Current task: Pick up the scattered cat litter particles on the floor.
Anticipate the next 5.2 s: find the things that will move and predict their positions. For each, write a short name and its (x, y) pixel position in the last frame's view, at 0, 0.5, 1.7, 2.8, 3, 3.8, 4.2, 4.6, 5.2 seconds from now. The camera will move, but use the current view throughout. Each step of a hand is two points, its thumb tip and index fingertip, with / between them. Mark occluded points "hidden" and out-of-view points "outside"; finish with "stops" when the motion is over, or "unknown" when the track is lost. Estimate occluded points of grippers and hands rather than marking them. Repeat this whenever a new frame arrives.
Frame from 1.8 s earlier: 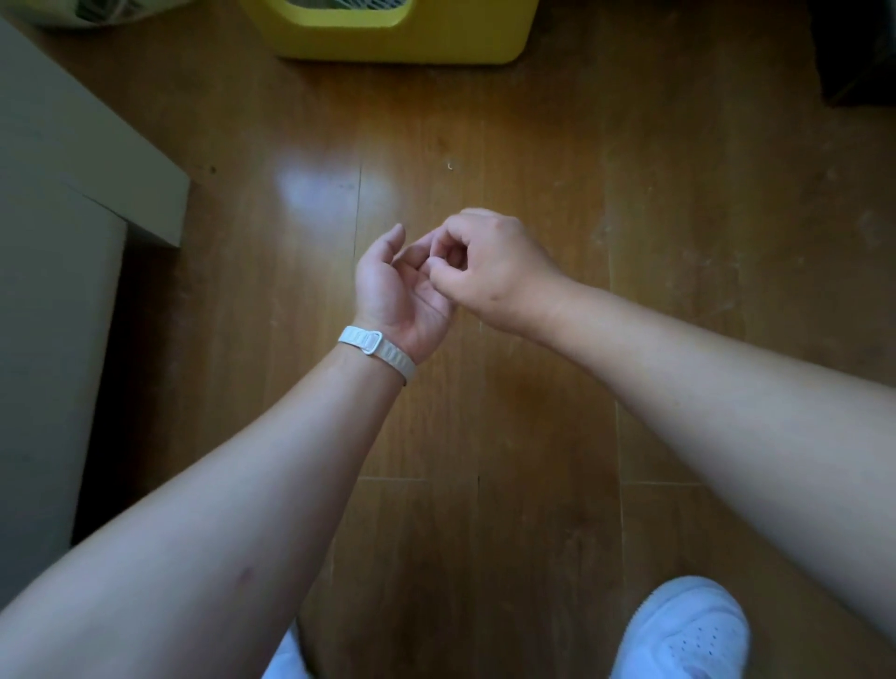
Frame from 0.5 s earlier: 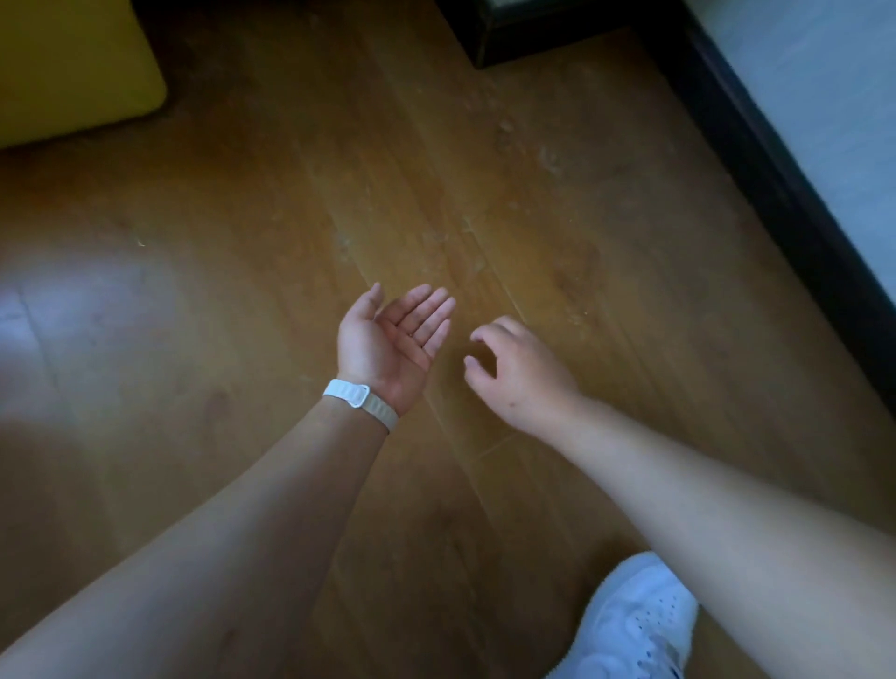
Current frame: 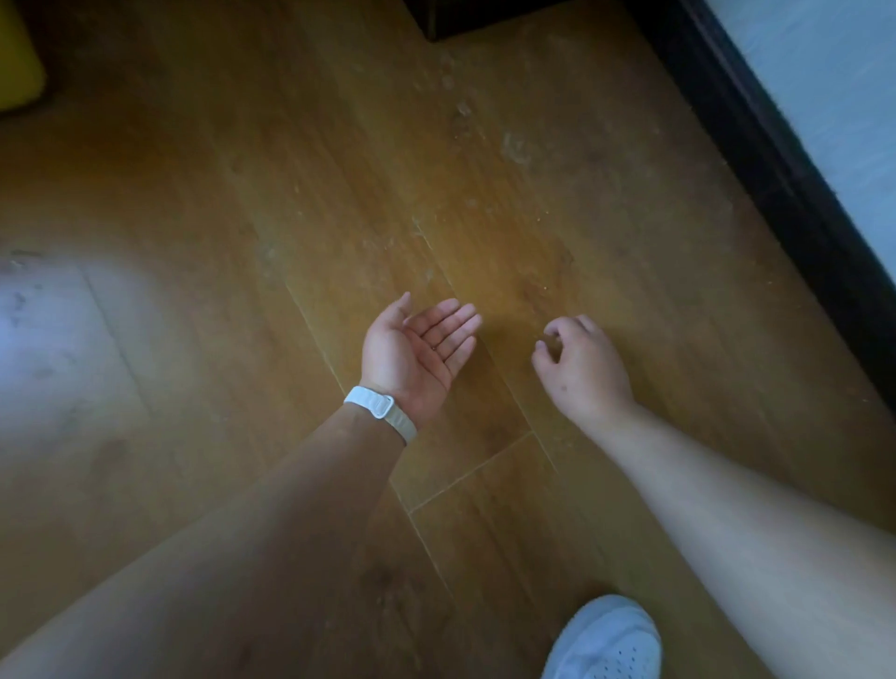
tiny cat litter particles: hidden hidden (509, 313) hidden hidden (488, 258) (490, 268) (497, 270) (491, 280)
left hand: (413, 299)/(461, 309) (447, 290)/(491, 304) (480, 277)/(523, 286) (476, 237)/(520, 251) (466, 228)/(513, 244) (461, 214)/(504, 233) (466, 227)/(506, 245) (470, 231)/(513, 244) (465, 239)/(509, 251)
right hand: (542, 342)/(547, 334) (559, 326)/(559, 334) (548, 280)/(551, 276) (510, 271)/(515, 277) (503, 272)/(507, 274) (544, 213)/(543, 223) (517, 254)/(520, 258) (526, 249)/(523, 252) (549, 206)/(550, 214)

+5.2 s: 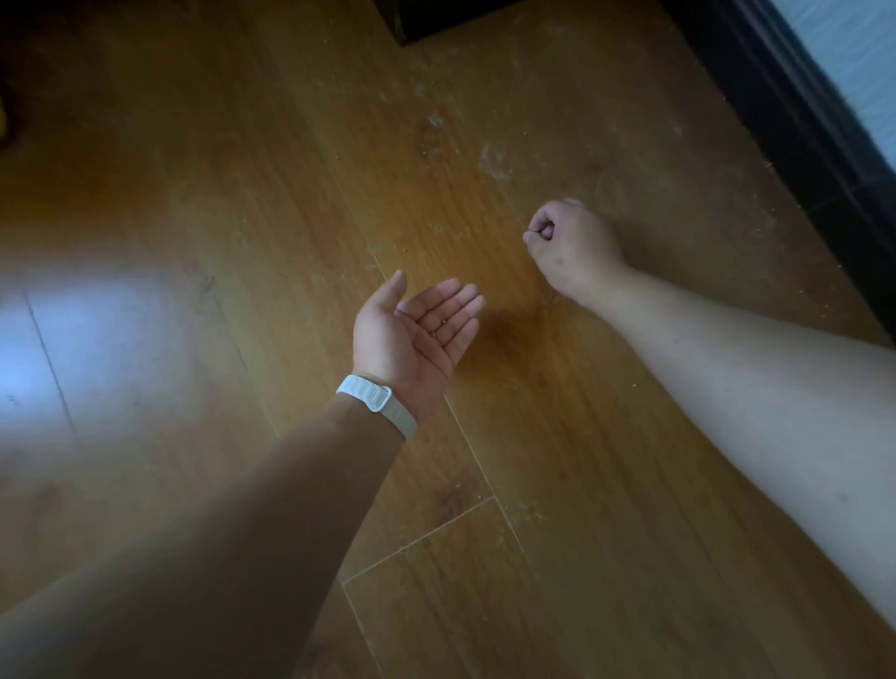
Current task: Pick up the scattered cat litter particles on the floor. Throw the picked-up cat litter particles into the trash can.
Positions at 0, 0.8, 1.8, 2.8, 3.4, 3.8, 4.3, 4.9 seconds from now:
tiny cat litter particles: (441, 325) hidden (501, 399) (445, 370) (236, 99) hidden hidden hidden
left hand: (407, 279)/(466, 290) (444, 302)/(506, 321) (475, 346)/(528, 366) (404, 329)/(464, 334) (100, 12)/outside unknown
right hand: (531, 229)/(533, 237) (470, 389)/(470, 389) (635, 383)/(641, 388) (458, 379)/(456, 366) outside unknown

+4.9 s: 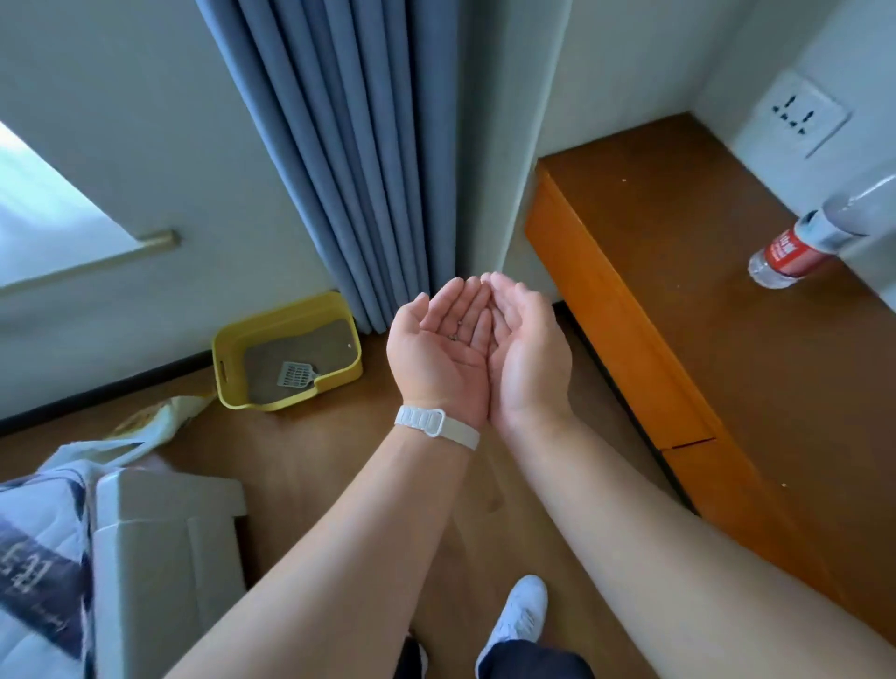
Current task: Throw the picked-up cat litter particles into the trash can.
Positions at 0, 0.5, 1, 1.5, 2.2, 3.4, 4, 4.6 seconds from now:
tiny cat litter particles: (459, 336) (649, 299) (834, 670) hidden hidden hidden hidden hidden
left hand: (435, 299)/(474, 285) (637, 233)/(703, 220) (866, 563)/outside unknown
right hand: (502, 284)/(476, 274) (780, 229)/(719, 199) unknown

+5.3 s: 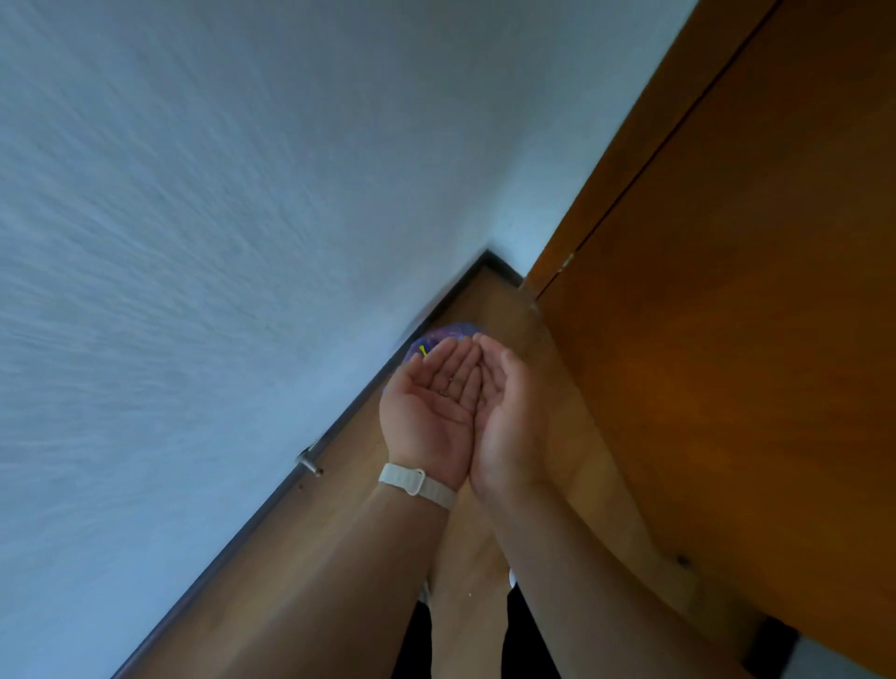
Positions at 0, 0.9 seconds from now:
left hand: (431, 357)/(465, 342) (458, 359)/(460, 353)
right hand: (492, 349)/(467, 335) (474, 359)/(474, 348)

